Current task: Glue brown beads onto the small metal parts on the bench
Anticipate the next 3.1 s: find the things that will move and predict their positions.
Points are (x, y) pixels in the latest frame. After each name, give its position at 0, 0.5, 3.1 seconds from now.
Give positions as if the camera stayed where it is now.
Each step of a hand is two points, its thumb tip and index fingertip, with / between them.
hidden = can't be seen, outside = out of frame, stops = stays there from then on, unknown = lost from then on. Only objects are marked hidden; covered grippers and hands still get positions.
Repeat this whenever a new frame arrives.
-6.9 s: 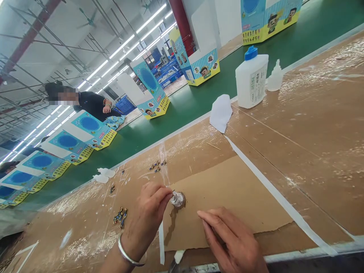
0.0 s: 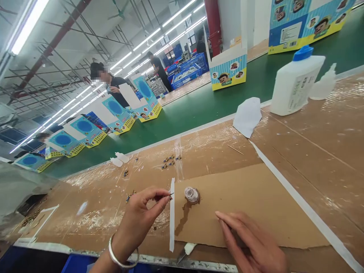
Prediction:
small metal part: (171, 196) (189, 187) (154, 228)
left hand: (168, 199)/(171, 198) (186, 188)/(188, 191) (154, 226)/(150, 232)

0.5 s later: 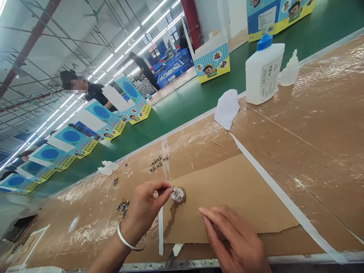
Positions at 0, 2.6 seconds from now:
small metal part: (173, 188) (144, 235)
left hand: (170, 190)/(172, 192) (143, 233)/(140, 240)
right hand: (211, 221)/(202, 211) (209, 228)/(201, 212)

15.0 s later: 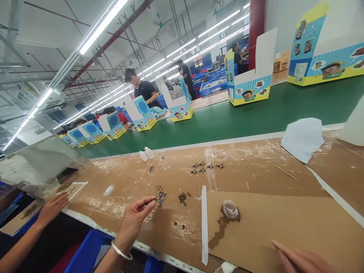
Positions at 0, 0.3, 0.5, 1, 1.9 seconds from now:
small metal part: (157, 199) (179, 205) (205, 206) (228, 200) (231, 202)
left hand: (157, 202)/(158, 199) (177, 210)/(176, 204) (202, 211)/(201, 207) (226, 201)/(227, 205) (228, 200)/(230, 208)

